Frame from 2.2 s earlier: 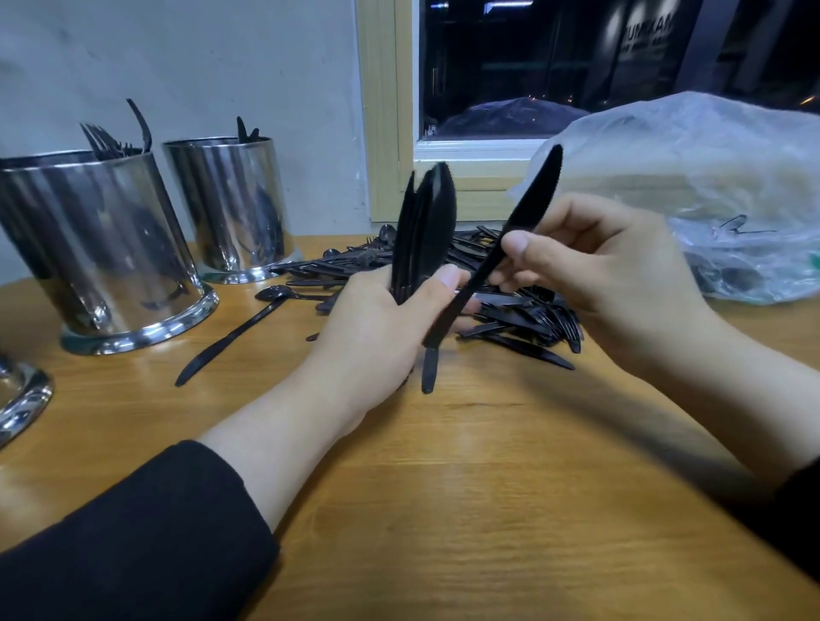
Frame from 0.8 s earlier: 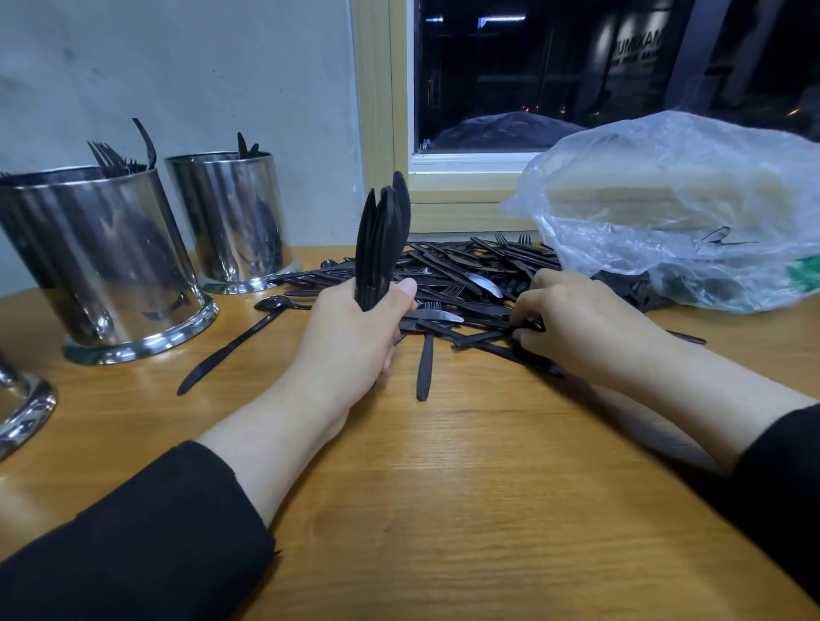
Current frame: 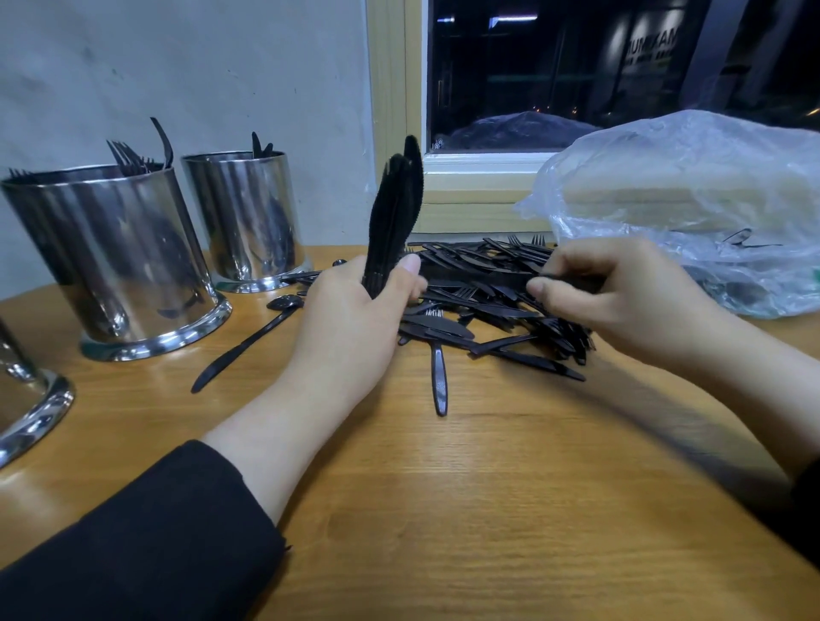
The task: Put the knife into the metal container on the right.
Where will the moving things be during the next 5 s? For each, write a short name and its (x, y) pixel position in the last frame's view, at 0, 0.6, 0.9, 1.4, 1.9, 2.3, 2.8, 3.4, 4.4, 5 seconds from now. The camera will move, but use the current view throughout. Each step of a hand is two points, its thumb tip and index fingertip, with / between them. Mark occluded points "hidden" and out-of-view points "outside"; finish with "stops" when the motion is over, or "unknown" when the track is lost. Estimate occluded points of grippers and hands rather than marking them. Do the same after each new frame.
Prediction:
bunch of black plastic knives: (388, 237) (351, 238) (346, 233) (402, 250) (372, 245) (368, 235) (378, 244) (341, 260) (278, 255) (270, 245)
black plastic knife: hidden hidden hidden hidden (428, 331) (435, 323) (422, 298) hidden hidden hidden
left hand: (406, 252)/(418, 289) (380, 252)/(369, 293) (369, 244)/(372, 289) (414, 270)/(416, 298) (390, 254)/(384, 290) (386, 246)/(372, 288) (386, 261)/(380, 291) (388, 272)/(368, 291) (322, 264)/(327, 278) (317, 254)/(322, 274)
right hand: (526, 285)/(552, 307) (484, 320)/(487, 304) (492, 314)/(493, 305) (473, 295)/(463, 289) (440, 341)/(447, 329) (460, 329)/(467, 331) (457, 302)/(460, 304) (462, 284)/(444, 280) (394, 336)/(404, 320) (414, 335)/(416, 334)

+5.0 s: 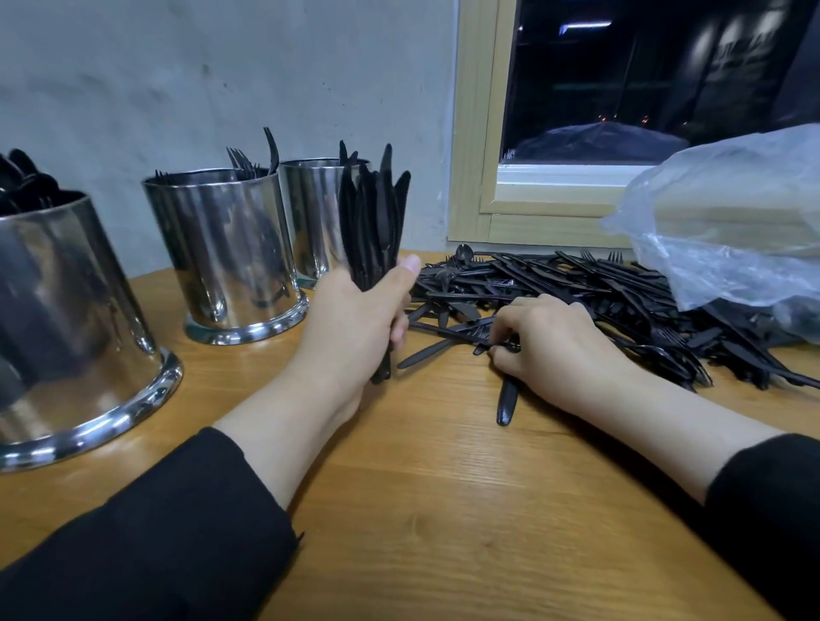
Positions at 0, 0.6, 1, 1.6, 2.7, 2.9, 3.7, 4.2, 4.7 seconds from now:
bunch of black plastic knives: (372, 250) (400, 254) (379, 258) (384, 273) (368, 245) (297, 232) (349, 255) (443, 284) (462, 284)
black plastic knife: (468, 337) (454, 316) hidden hidden hidden hidden hidden hidden hidden
black plastic fork: (510, 388) (510, 388) (510, 388) (523, 372) (389, 242) (320, 223) (383, 243) (490, 267) hidden
black plastic fork: (436, 348) (436, 348) (436, 348) (436, 348) (436, 348) (436, 348) (496, 347) (507, 280) hidden
left hand: (413, 260)/(416, 280) (417, 265)/(428, 280) (407, 263)/(395, 297) (419, 287)/(411, 313) (395, 266)/(400, 296) (331, 245)/(348, 256) (382, 272)/(394, 284) (473, 298)/(482, 318) (495, 301)/(497, 342)
right hand: (490, 345)/(492, 345) (508, 289)/(496, 287) (523, 263)/(533, 288) (507, 378)/(538, 384) (433, 311)/(438, 325) (410, 364)/(420, 371) (494, 347)/(511, 364) (498, 299)/(492, 329) (520, 280)/(522, 318)

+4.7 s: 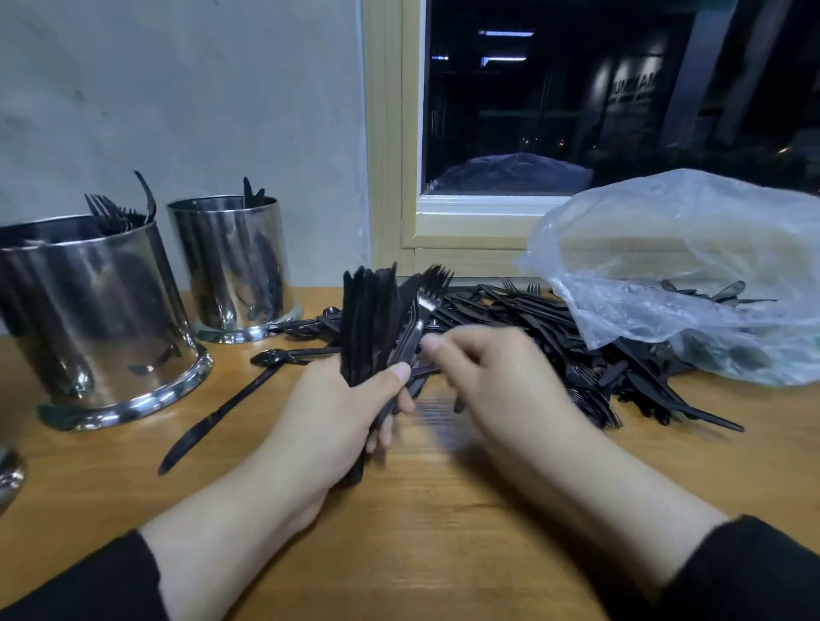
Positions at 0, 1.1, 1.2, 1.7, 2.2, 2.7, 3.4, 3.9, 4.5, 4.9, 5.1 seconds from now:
bunch of black plastic knives: (366, 346) (332, 323) (331, 323) (396, 348) (442, 366) (449, 369) (423, 356) (403, 343) (441, 363) (455, 369) (442, 364)
black plastic fork: hidden (442, 357) (443, 359) (494, 390) (514, 383) (505, 386) hidden hidden hidden hidden hidden
black plastic fork: hidden hidden hidden (527, 417) (527, 417) (527, 417) (521, 416) (509, 408) (496, 391) (503, 381) hidden
bunch of black plastic forks: (413, 330) (380, 310) (380, 309) (451, 346) (513, 362) (504, 370) (475, 356) (452, 339) (495, 374) (507, 389) (502, 373)
left hand: (402, 362)/(407, 408) (362, 340)/(368, 338) (362, 337)/(367, 335) (421, 376)/(429, 376) (477, 396)/(487, 389) (482, 408)/(482, 428) (453, 382)/(462, 406) (430, 360)/(440, 361) (473, 396)/(478, 392) (488, 412)/(497, 398) (473, 397)/(483, 390)
right hand: (428, 337)/(433, 377) (477, 344)/(472, 339) (486, 323)/(480, 323) (546, 327)/(546, 322) (566, 317)/(588, 310) (547, 330)/(566, 320) (552, 454)/(548, 425) (564, 368)/(558, 376) (557, 329)/(570, 351) (567, 323)/(585, 338) (619, 365)/(633, 375)

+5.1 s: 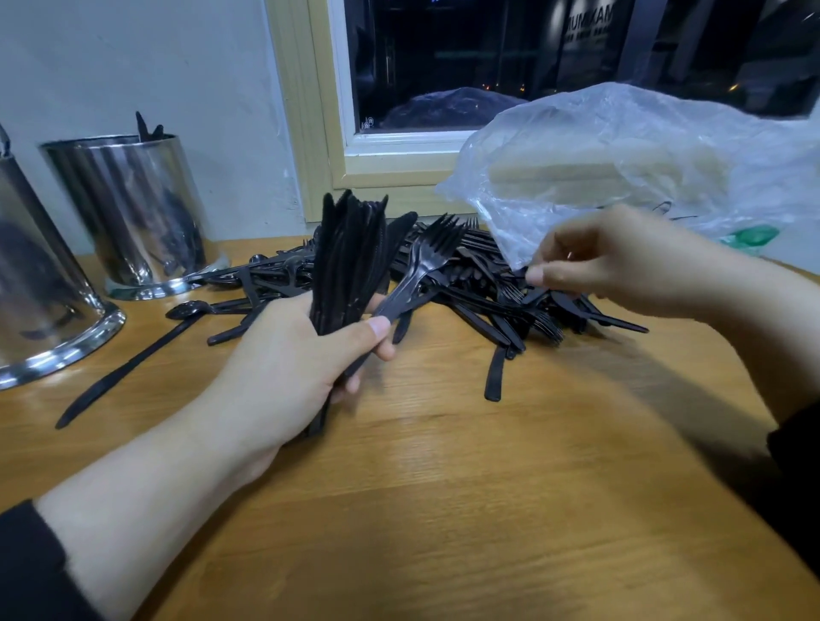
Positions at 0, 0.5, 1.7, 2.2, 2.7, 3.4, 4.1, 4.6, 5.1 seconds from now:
bunch of black plastic knives: (343, 284) (382, 288) (344, 265) (355, 269) (386, 292) (378, 286) (351, 278) (373, 286) (392, 294)
pair of black plastic forks: hidden (489, 318) (487, 292) (476, 319) (460, 314) hidden hidden hidden hidden
black plastic fork: hidden hidden hidden hidden hidden (478, 312) (473, 308) (447, 316) (464, 309)
bunch of black plastic forks: (406, 288) (441, 285) (401, 250) (406, 263) (442, 294) (426, 291) (407, 265) (425, 285) (444, 298)
left hand: (378, 315)/(388, 308) (414, 315)/(425, 307) (380, 282)/(394, 280) (382, 292)/(391, 298) (424, 319)/(433, 313) (414, 326)/(417, 347) (390, 307)/(399, 325) (407, 320)/(404, 330) (433, 337)/(433, 355)
right hand: (527, 275)/(542, 283) (534, 330)/(521, 316) (530, 263)/(515, 244) (511, 276)/(490, 261) (492, 252)/(498, 237) (509, 214)/(529, 218) (525, 279)/(523, 281) (488, 255)/(490, 256) (489, 236)/(523, 243)

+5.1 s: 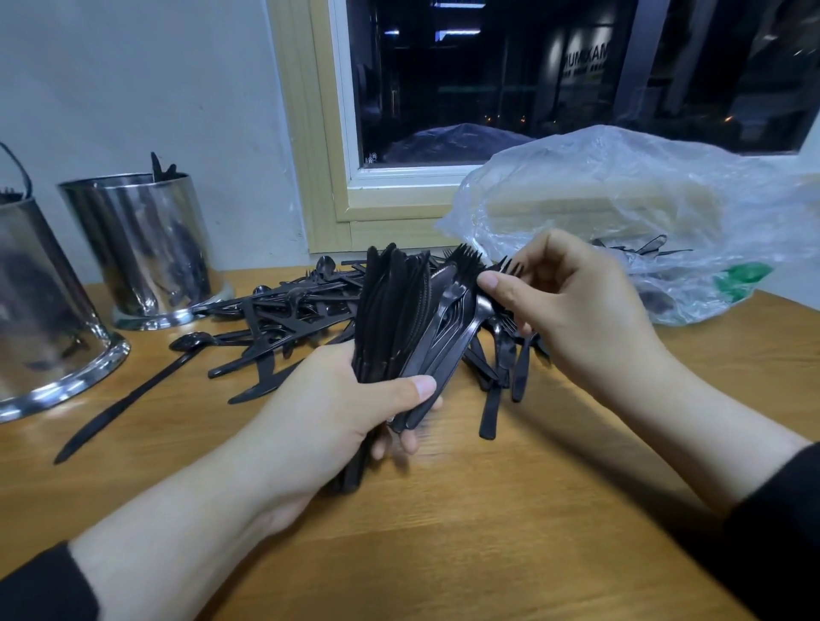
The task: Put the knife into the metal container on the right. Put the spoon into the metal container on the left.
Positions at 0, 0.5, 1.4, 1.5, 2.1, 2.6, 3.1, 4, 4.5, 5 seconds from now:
bunch of black plastic knives: (387, 333) (384, 342) outside outside outside outside (72, 225) (152, 159) (135, 172) (135, 172)
bunch of black plastic forks: (438, 335) (454, 349) outside outside outside stops
black plastic knife: (124, 403) (124, 403) (124, 403) (124, 403) (124, 403) (124, 403) (124, 403) (124, 403) (124, 403) (151, 406)
left hand: (427, 376)/(427, 393) (429, 390)/(431, 403) outside outside outside outside (80, 280)/(58, 302) (60, 257)/(92, 243) (106, 295)/(134, 300) (173, 396)/(143, 408)
right hand: (482, 277)/(514, 284) (468, 280)/(463, 308) outside outside outside outside outside/(19, 210) (112, 135)/(153, 148) (180, 292)/(194, 297) (333, 375)/(317, 357)

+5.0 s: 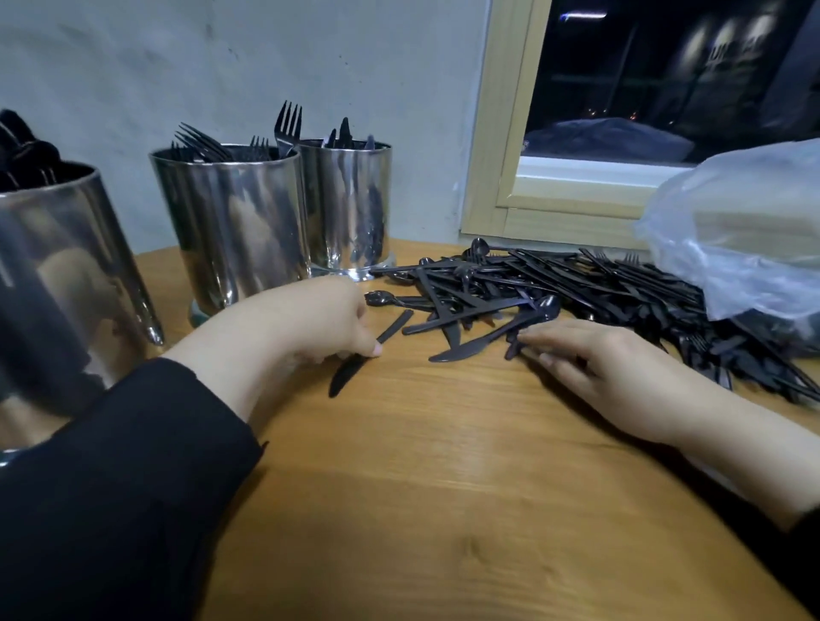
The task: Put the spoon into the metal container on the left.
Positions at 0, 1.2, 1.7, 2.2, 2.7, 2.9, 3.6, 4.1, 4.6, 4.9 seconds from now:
black plastic knife: (370, 351) (476, 336) (449, 277) hidden hidden hidden (515, 256) hidden hidden hidden
black plastic knife: (489, 338) (509, 370) (508, 357) (584, 309) (595, 307) (594, 306) (574, 312) hidden hidden hidden
black plastic knife: (461, 315) (461, 315) (461, 315) (469, 309) (477, 303) (474, 303) (485, 240) hidden hidden hidden
small bunch of black plastic knives: hidden hidden hidden hidden hidden hidden hidden (498, 261) (527, 290) (526, 287)
left hand: (387, 345)/(361, 351) (455, 343)/(440, 347) (447, 275)/(453, 298) (496, 289)/(467, 302) (463, 301)/(462, 295) (457, 300)/(455, 294) (501, 239)/(523, 249) (516, 232)/(535, 274) (561, 298)/(565, 325) (555, 293)/(558, 331)
right hand: (538, 356)/(514, 336) (521, 364)/(508, 365) (520, 358)/(526, 364) (593, 307)/(583, 324) (613, 304)/(596, 323) (613, 306)/(591, 319) (575, 308)/(573, 316) (620, 274)/(622, 305) (632, 323)/(636, 332) (589, 359)/(622, 365)

